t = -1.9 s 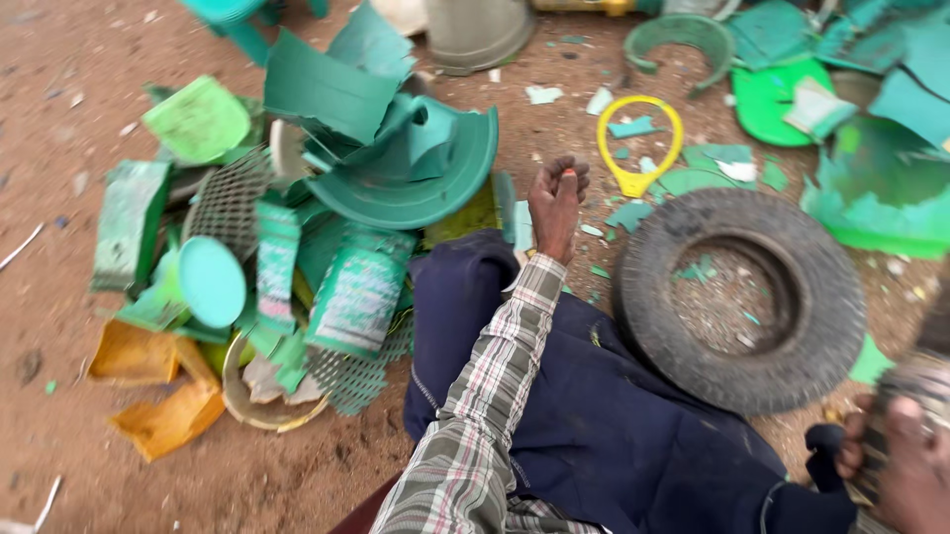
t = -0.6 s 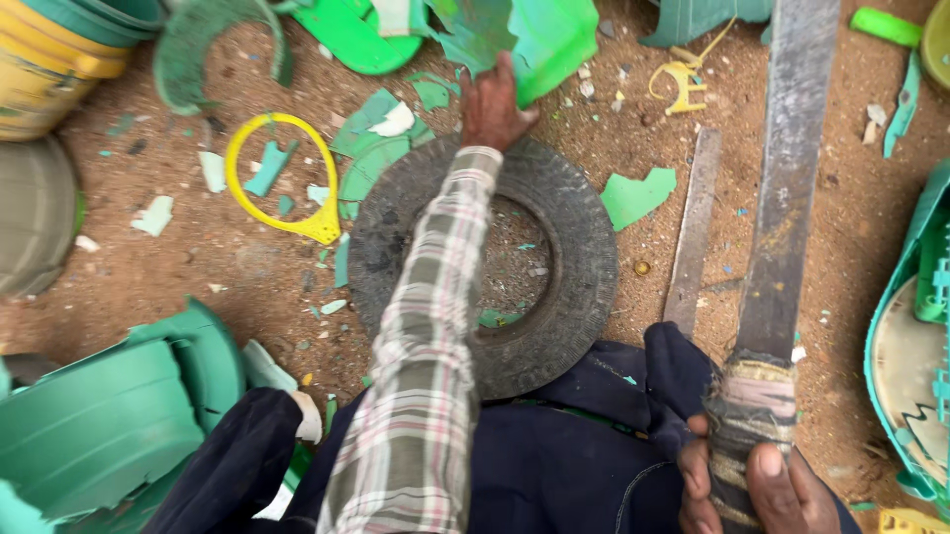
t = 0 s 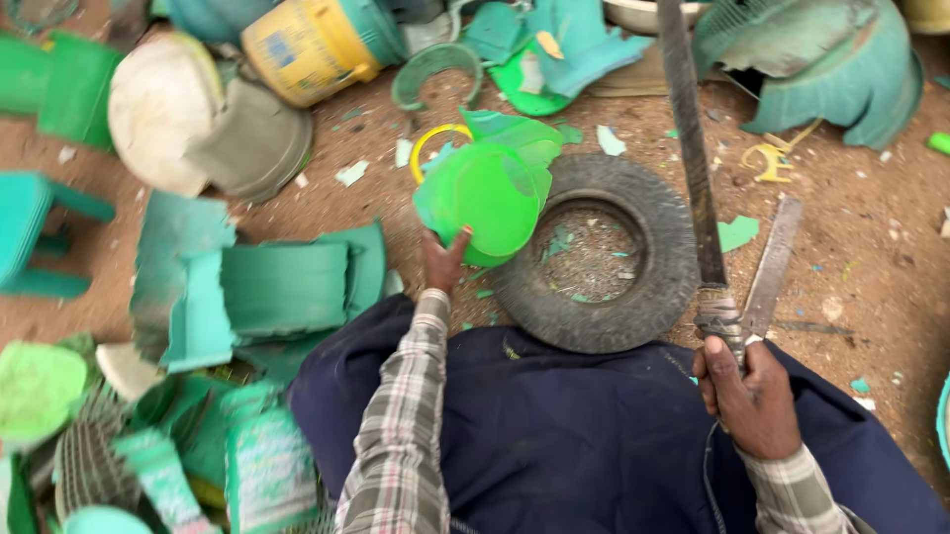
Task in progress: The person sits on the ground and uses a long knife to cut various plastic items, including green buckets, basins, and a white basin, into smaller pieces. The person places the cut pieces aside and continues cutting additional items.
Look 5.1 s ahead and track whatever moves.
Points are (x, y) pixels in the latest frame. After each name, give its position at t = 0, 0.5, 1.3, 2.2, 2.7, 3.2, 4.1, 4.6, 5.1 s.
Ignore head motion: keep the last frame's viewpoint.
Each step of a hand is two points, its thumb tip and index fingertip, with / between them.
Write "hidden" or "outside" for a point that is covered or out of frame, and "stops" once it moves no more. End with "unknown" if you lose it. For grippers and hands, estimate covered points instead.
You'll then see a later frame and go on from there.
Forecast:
long machete with wrapped handle: (701, 200) (579, 243) (596, 268) (470, 137) (447, 92) (433, 87) (650, 186) (637, 327) (568, 325)
broken bright green basin: (487, 185) (473, 188) outside (113, 527) (133, 477) hidden hidden hidden hidden
broken grey bucket wall: (255, 141) (255, 141) (255, 141) (255, 141) (255, 141) (325, 144) (513, 154) (576, 270) (579, 284)
left hand: (472, 225)/(446, 208) (490, 260)/(476, 239) (227, 292)/(195, 289) (202, 271)/(197, 263) unknown
right hand: (713, 341)/(704, 365) (608, 381)/(616, 381) (606, 363)/(613, 384) (508, 133)/(508, 124) (438, 85)/(439, 74) (431, 79)/(429, 65) (667, 256)/(679, 251) (614, 391)/(638, 379) (562, 421)/(589, 390)

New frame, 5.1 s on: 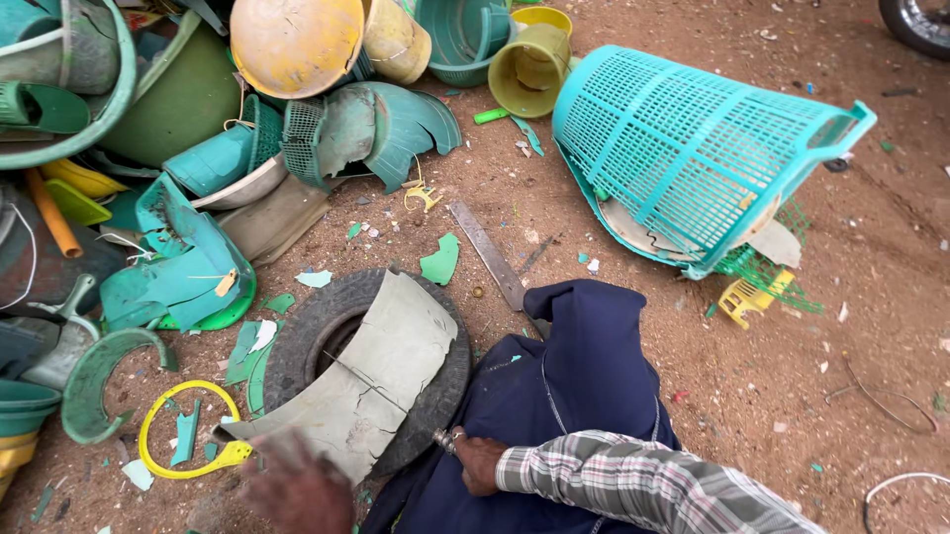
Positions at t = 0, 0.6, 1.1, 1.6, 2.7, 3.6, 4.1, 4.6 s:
long machete with wrapped handle: (398, 408) (384, 364) (372, 277) (317, 302) (287, 246) (118, 362) (104, 363) (90, 364)
broken grey bucket wall: (364, 378) (300, 388) (284, 386) (229, 442) (265, 335) outside stops
left hand: (325, 458)/(290, 439) (250, 486)/(244, 504) (238, 495)/(230, 498) (223, 499)/(199, 507) (247, 395)/(241, 417) outside unknown
right hand: (469, 471)/(462, 426) (434, 413)/(432, 392) (368, 397)/(372, 391) (401, 350)/(419, 354) (380, 303)/(395, 307) (126, 369)/(121, 346) unknown

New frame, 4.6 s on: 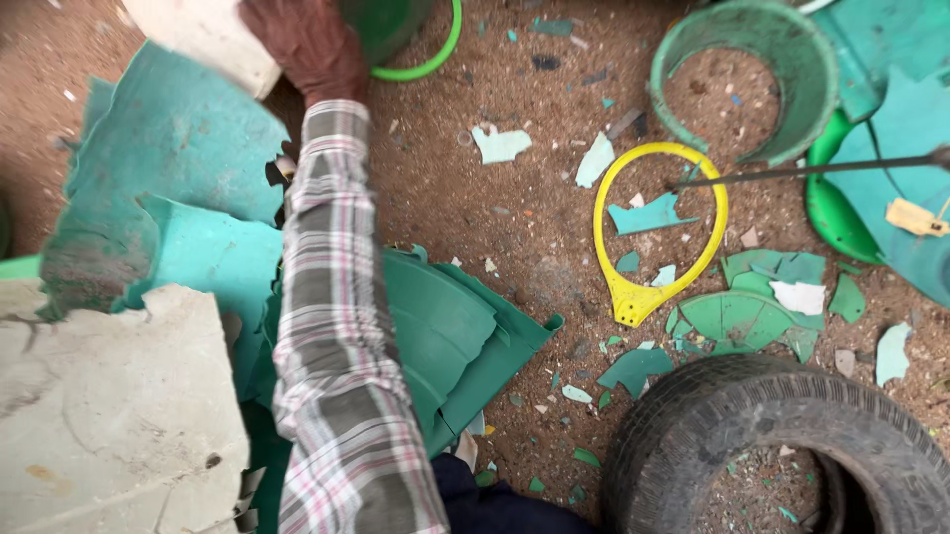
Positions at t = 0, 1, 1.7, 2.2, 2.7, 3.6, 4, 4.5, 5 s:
long machete with wrapped handle: (824, 169) (859, 414) outside outside outside outside outside outside outside
dirty white basin: (208, 37) hidden outside (436, 459) stops
green bucket: (389, 24) (723, 464) (689, 349) (689, 372) (647, 349) outside outside (697, 478) (697, 478)
round teal-green lid: hidden hidden hidden hidden hidden (733, 327) (735, 363) (654, 292) (437, 77)
left hand: outside (525, 401)/(523, 334) (599, 267)/(599, 195) (754, 332)/(738, 299) (723, 296)/(695, 229) outside outside (678, 504)/(732, 436) (407, 459)/(416, 371)
right hand: (842, 166)/(869, 138) (860, 497)/(901, 469) outside outside outside outside outside outside outside

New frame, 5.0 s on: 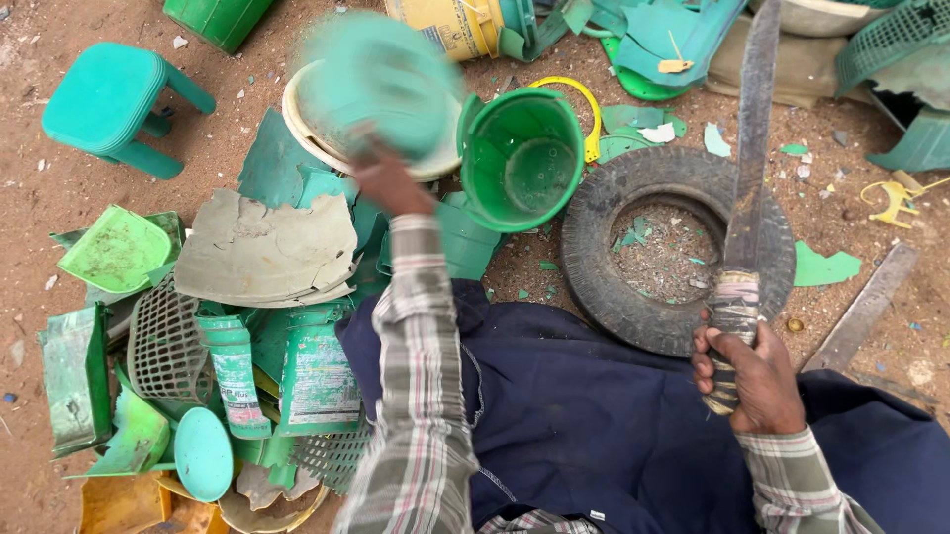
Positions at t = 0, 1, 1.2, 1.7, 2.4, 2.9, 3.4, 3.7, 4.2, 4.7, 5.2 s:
long machete with wrapped handle: (747, 208) (705, 181) (707, 176) (867, 242) (669, 267) (655, 267) (704, 242) (723, 243) (730, 242) stops
green bucket: (522, 159) (569, 112) (609, 83) (636, 119) (668, 132) (665, 121) (657, 116) (653, 112) (646, 114) (641, 112) (637, 110)
round teal-green lid: (378, 86) (120, 385) stops
left hand: (368, 132)/(374, 133) (551, 123)/(562, 116) (569, 125)/(585, 116) (593, 150)/(604, 151) (630, 180)/(633, 162) (626, 179)/(622, 169) (622, 170)/(624, 165) (623, 162)/(627, 154) (616, 160)/(613, 159) (615, 152)/(611, 148) (614, 149)/(609, 148)
right hand: (711, 331)/(708, 316) (705, 339)/(698, 352) (700, 340)/(698, 331) (789, 348)/(792, 333) (655, 331)/(671, 356) (625, 323)/(643, 338) (724, 285)/(740, 289) (743, 291)/(762, 279) (757, 285)/(774, 277) stops

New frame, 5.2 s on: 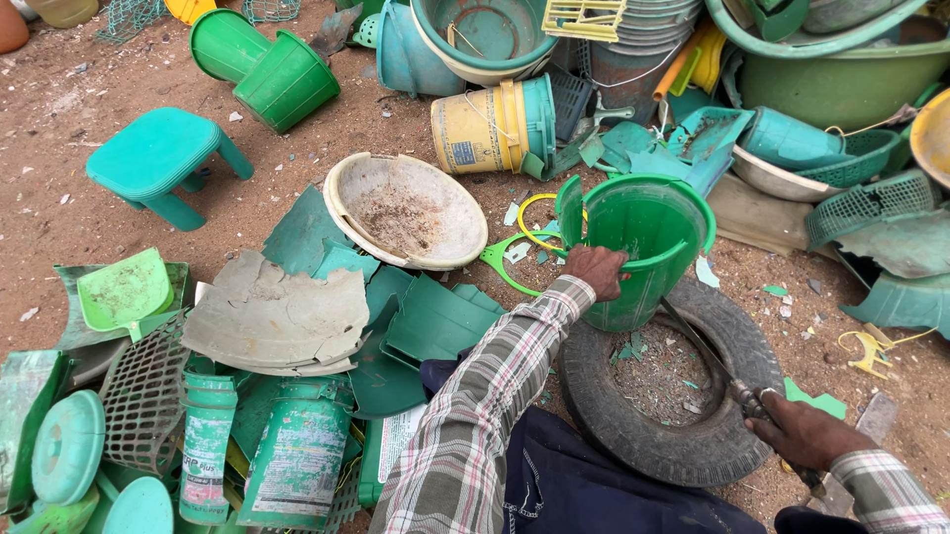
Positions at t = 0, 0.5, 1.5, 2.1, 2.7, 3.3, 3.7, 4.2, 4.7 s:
long machete with wrapped handle: (723, 371) (724, 373) (712, 379) (710, 375) (677, 389) (708, 314) (675, 405) (697, 430) (690, 427)
green bucket: (640, 246) (639, 247) (644, 246) (638, 244) (643, 247) (622, 241) (599, 249) (567, 238) (572, 259)
left hand: (619, 276)/(614, 275) (618, 274)/(614, 272) (635, 275)/(622, 271) (630, 271)/(617, 268) (623, 262)/(610, 255) (621, 259)/(610, 251) (606, 265)/(591, 257) (630, 279)/(622, 251) (549, 237)/(534, 227)
right hand: (750, 422)/(767, 420) (754, 426)/(770, 422) (733, 449)/(746, 439) (733, 445)/(747, 435) (669, 440)/(687, 451) (706, 429)/(716, 425) (686, 471)/(693, 500) (683, 529)/outside (674, 516)/outside

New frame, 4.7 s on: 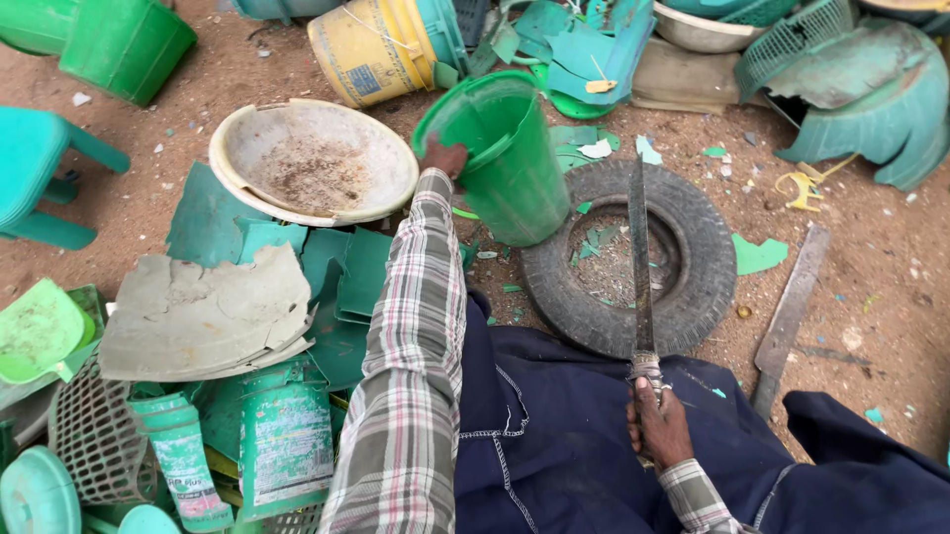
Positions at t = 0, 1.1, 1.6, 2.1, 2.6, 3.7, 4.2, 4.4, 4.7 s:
long machete with wrapped handle: (643, 297) (725, 265) (632, 303) (621, 287) (632, 294) (628, 325) (607, 298) (777, 302) (601, 325)
green bucket: (502, 159) (522, 194) (527, 176) (531, 173) (536, 172) (533, 198) (503, 206) (500, 207) (513, 215)
left hand: (471, 140)/(454, 132) (451, 159)/(442, 157) (465, 159)/(450, 165) (475, 175)/(444, 166) (479, 173)/(457, 170) (476, 187)/(451, 179) (443, 197)/(421, 205) stops
right hand: (640, 379)/(634, 399) (704, 405)/(696, 402) (648, 371)/(662, 385) (625, 362)/(630, 384) (650, 396)/(652, 398) (656, 414)/(670, 428) (621, 402)/(628, 404) (721, 400)/(708, 395) (627, 410)/(634, 433)

